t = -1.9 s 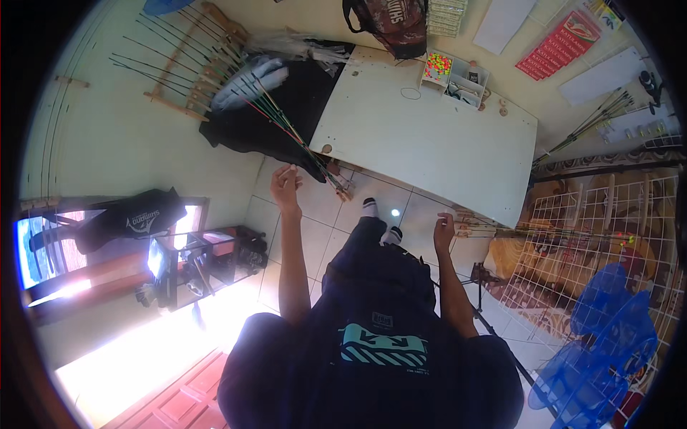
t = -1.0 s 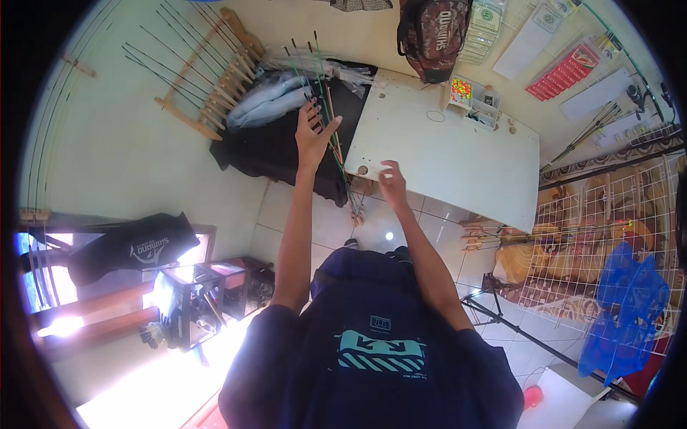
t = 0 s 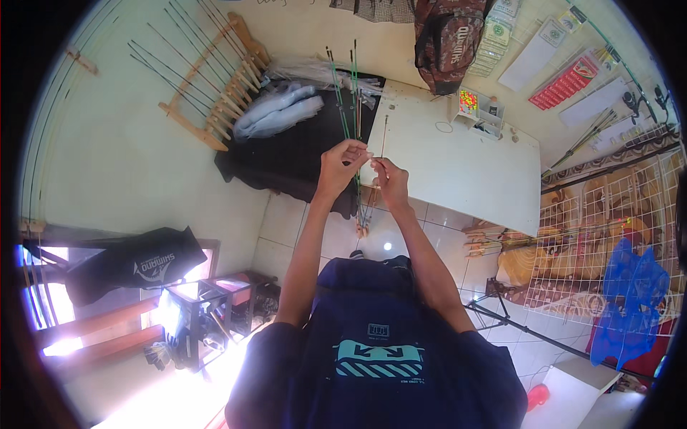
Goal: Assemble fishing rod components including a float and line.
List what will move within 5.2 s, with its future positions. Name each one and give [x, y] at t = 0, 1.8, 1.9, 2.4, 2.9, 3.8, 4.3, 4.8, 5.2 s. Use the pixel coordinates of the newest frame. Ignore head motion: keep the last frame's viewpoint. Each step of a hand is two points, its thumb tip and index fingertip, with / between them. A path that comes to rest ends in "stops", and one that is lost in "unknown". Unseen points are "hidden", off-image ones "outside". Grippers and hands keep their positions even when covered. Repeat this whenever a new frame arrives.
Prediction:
red fishing rod with wooden handle: [379, 166] [557, 113] [555, 109] [545, 43] [533, 32] [517, 58] [507, 57] stops
left hand: [367, 155]/[364, 148] [513, 172]/[513, 163] [510, 171]/[509, 162] [501, 136]/[499, 129] [489, 118]/[490, 114] [477, 144]/[478, 139] [470, 152]/[471, 147] [470, 151]/[468, 145] [472, 153]/[465, 142]
right hand: [375, 164]/[373, 162] [483, 204]/[478, 195] [482, 202]/[478, 192] [483, 161]/[480, 150] [474, 141]/[471, 136] [470, 170]/[472, 156] [487, 174]/[492, 166] [495, 158]/[503, 147] [497, 161]/[502, 148]

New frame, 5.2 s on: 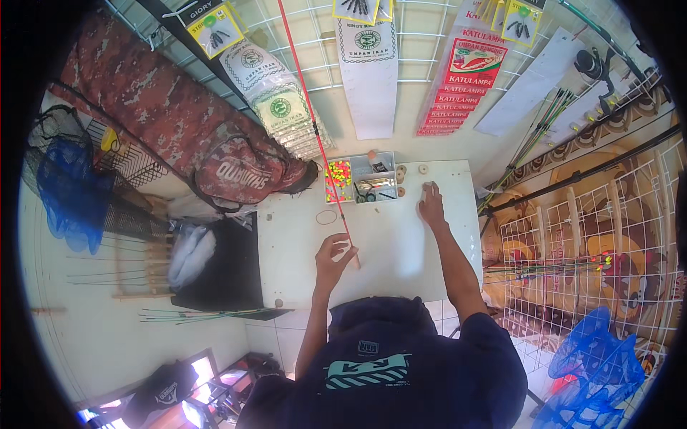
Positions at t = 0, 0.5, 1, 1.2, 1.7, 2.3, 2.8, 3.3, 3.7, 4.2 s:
red fishing rod with wooden handle: [316, 129] [336, 191] stops
small wooden spool of fishing line: [427, 187] [419, 222] [378, 264] [368, 288] [365, 293] [358, 298] [365, 297] [373, 295] [375, 296] [369, 306]
left hand: [355, 250]/[346, 237] [349, 258]/[337, 244] [370, 263]/[363, 243] [374, 276]/[370, 254] [371, 281]/[365, 259] [369, 278]/[363, 257] [372, 280]/[368, 258] [374, 281]/[373, 260] [369, 281]/[365, 263] [367, 283]/[362, 265]
right hand: [423, 203]/[425, 185] [419, 220]/[423, 211] [384, 255]/[391, 236] [376, 268]/[384, 250] [378, 271]/[370, 257] [376, 275]/[377, 267] [378, 278]/[381, 269] [383, 275]/[387, 268] [385, 277]/[390, 271] [381, 282]/[385, 277]

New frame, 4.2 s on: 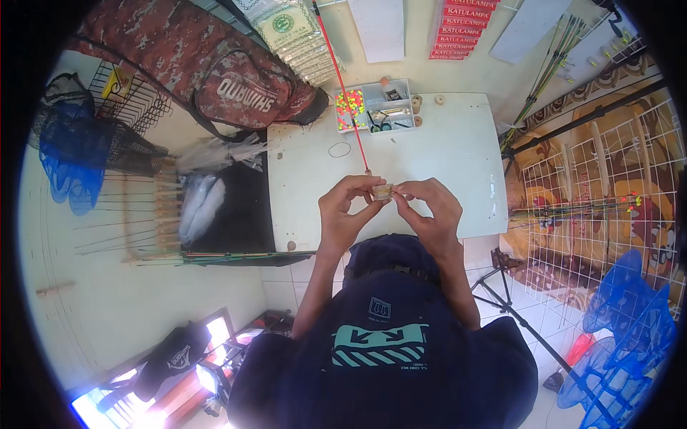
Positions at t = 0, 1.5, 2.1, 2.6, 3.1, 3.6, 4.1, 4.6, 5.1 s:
small wooden spool of fishing line: [382, 192] [390, 212] [386, 219] [376, 220] [376, 215] [359, 205] [356, 189] [354, 200] [367, 200]
small rubber band: hidden hidden hidden [387, 222] [385, 213] [376, 209] [418, 177] [411, 178] hidden
left hand: [383, 202]/[377, 179] [387, 224]/[389, 199] [388, 236]/[389, 214] [377, 232]/[374, 209] [385, 232]/[379, 201] [359, 204]/[356, 193] [347, 194]/[351, 175] [352, 205]/[356, 182] [381, 213]/[374, 183]
right hand: [398, 198]/[402, 189] [399, 213]/[405, 202] [400, 218]/[402, 206] [391, 227]/[393, 213] [394, 216]/[396, 207] [392, 215]/[392, 207] [419, 179]/[421, 175] [406, 184]/[406, 173] [386, 197]/[378, 181]

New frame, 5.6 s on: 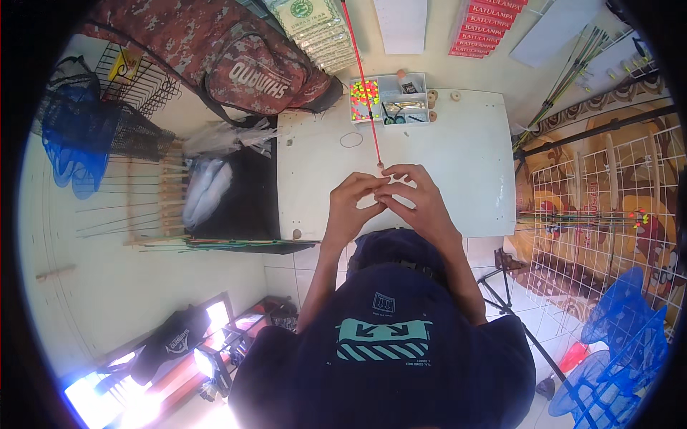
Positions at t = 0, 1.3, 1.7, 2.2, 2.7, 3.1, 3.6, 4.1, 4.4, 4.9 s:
small wooden spool of fishing line: [380, 193] [353, 191] [331, 191] [388, 192] [405, 186] [408, 186] [411, 188] [379, 176] [361, 177] [377, 191]
small rubber band: hidden [417, 180] [417, 180] [417, 180] [421, 180] [419, 183] [417, 188] [414, 194] stops
left hand: [385, 204]/[386, 180] [363, 199]/[355, 182] [348, 197]/[339, 182] [381, 187]/[383, 187] [393, 209]/[389, 201] [395, 205]/[395, 202] [414, 198]/[407, 181] [382, 183]/[382, 172] [366, 185]/[360, 170] [380, 199]/[377, 167]
right hand: [386, 202]/[381, 192] [453, 162]/[451, 163] [499, 151]/[496, 151] [406, 191]/[402, 191] [412, 189]/[416, 188] [409, 191]/[410, 189] [417, 191]/[419, 190] [447, 170]/[448, 172] [498, 159]/[497, 161] [405, 187]/[409, 183]

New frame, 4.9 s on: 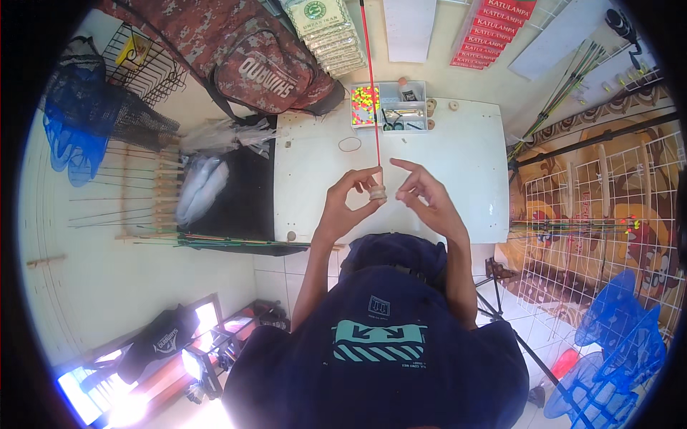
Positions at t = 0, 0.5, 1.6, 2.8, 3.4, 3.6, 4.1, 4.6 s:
small wooden spool of fishing line: [377, 194] [371, 194] [357, 195] [325, 194] [301, 197] [287, 200] [245, 205] [311, 199]
left hand: [379, 203]/[378, 170] [372, 203]/[372, 171] [363, 206]/[358, 174] [332, 201]/[326, 171] [309, 203]/[300, 175] [298, 202]/[286, 179] [245, 208]/[238, 195] [311, 194]/[306, 190]
right hand: [405, 190]/[409, 187] [410, 194]/[413, 191] [485, 171]/[489, 173] [566, 158]/[567, 156] [565, 134]/[561, 134] [567, 134]/[563, 132] [554, 147]/[551, 146] [475, 175]/[475, 175]

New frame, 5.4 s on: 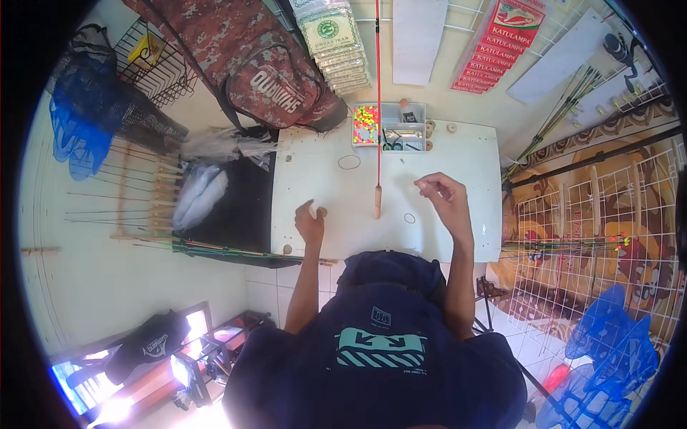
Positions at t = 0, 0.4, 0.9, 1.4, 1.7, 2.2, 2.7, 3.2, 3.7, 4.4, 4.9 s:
red fishing rod with wooden handle: [379, 105] [379, 105] [379, 105] [379, 105] [379, 105] [379, 105] [379, 105] [379, 105] [379, 105] [379, 105] [391, 80]
left hand: [319, 208]/[314, 200] [378, 199]/[380, 191] [369, 205]/[369, 187] [354, 206]/[348, 189] [348, 204]/[339, 187] [358, 197]/[350, 172] [372, 205]/[370, 199] [364, 203]/[362, 196] [365, 197]/[364, 184] [365, 191]/[363, 174] [365, 193]/[365, 178]
right hand: [421, 186]/[418, 185] [400, 203]/[402, 202] [388, 216]/[393, 217] [387, 216]/[391, 216] [394, 209]/[397, 210] [409, 214]/[408, 204] [376, 205]/[374, 193] [375, 204]/[380, 205] [378, 201]/[381, 198] [394, 166]/[398, 164] [391, 162]/[396, 158]

